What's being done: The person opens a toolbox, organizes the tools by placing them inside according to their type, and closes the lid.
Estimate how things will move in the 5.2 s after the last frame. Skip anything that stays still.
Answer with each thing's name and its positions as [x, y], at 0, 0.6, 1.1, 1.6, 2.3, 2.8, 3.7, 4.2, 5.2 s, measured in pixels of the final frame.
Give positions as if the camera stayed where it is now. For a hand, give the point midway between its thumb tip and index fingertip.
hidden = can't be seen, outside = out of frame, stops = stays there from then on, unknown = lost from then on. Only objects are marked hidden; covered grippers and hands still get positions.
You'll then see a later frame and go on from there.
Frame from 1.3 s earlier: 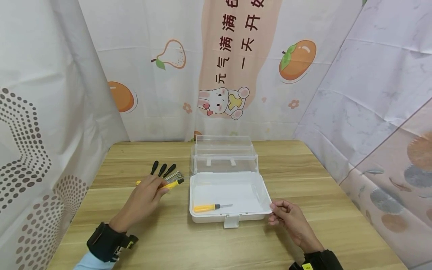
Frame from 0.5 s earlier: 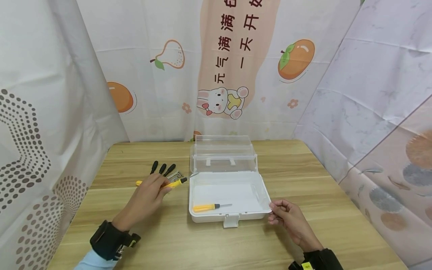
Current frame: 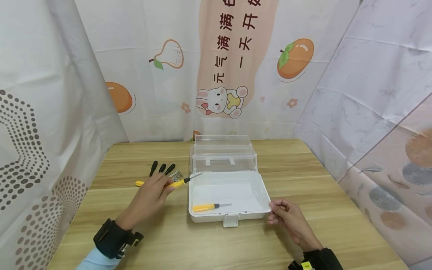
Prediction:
yellow-handled screwdriver: [182, 181] [187, 181] [190, 182] [195, 183] [200, 186] [205, 188] [215, 195] [218, 199] [218, 210]
left hand: [176, 188] [180, 187] [184, 187] [189, 189] [194, 191] [199, 193] [209, 199] [211, 203] [213, 211]

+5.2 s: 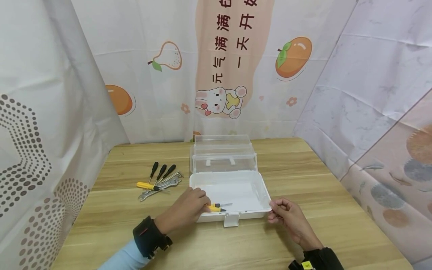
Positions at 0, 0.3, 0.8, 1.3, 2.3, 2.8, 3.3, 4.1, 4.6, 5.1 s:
yellow-handled screwdriver: [153, 187] [153, 187] [153, 187] [152, 187] [151, 182] [151, 181] [154, 179] [158, 178] [160, 177] [163, 177]
left hand: [213, 211] [211, 210] [153, 190] [141, 190] [143, 189] [142, 188] [144, 186] [149, 184] [150, 184] [153, 183]

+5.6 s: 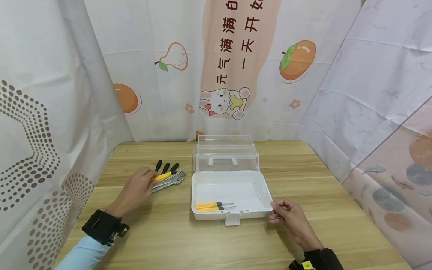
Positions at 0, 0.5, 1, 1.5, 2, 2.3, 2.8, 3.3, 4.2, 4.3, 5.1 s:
yellow-handled screwdriver: [170, 174] [175, 173] [179, 174] [181, 174] [184, 175] [185, 175] [188, 177] [191, 178] [197, 179] [199, 179] [207, 183]
left hand: [160, 180] [165, 179] [169, 180] [171, 181] [174, 181] [176, 182] [179, 183] [183, 184] [189, 184] [190, 184] [197, 187]

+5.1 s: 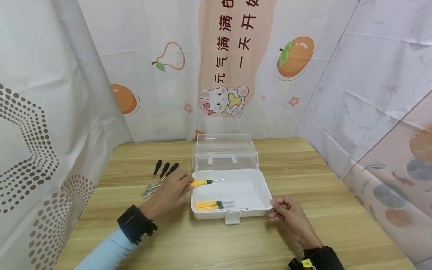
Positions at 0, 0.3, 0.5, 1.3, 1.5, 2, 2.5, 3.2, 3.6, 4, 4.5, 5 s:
yellow-handled screwdriver: [206, 182] [210, 184] [211, 186] [217, 196] [217, 201] [215, 200] [213, 195] stops
silver wrench: [153, 188] [153, 188] [153, 188] [153, 188] [153, 188] [153, 188] [153, 188] [161, 184] [163, 183] [163, 183] [162, 180] [160, 176]
left hand: [196, 186] [199, 188] [201, 189] [208, 196] [209, 199] [205, 195] [154, 186] [151, 195] [151, 195] [150, 195] [149, 192] [151, 185]

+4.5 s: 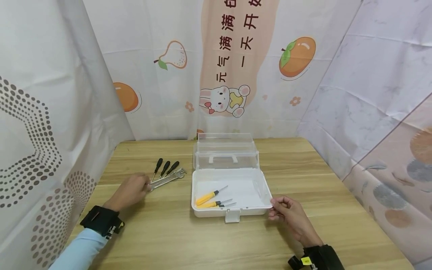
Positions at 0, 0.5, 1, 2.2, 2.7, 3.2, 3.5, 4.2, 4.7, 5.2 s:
silver wrench: [165, 177] [164, 173] [163, 172] [168, 168] [173, 168] [180, 168] [183, 168] [189, 169] [196, 169] [200, 170]
left hand: [151, 189] [152, 183] [152, 182] [157, 177] [163, 176] [168, 176] [170, 176] [178, 175] [184, 175] [190, 174]

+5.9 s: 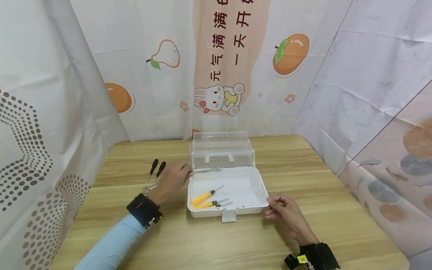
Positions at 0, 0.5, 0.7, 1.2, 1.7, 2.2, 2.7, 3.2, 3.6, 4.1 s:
silver wrench: [205, 170] [209, 171] [212, 171] [219, 170] [217, 172] stops
left hand: [194, 174] [198, 173] [201, 173] [208, 173] [208, 173] [164, 176] [153, 191] stops

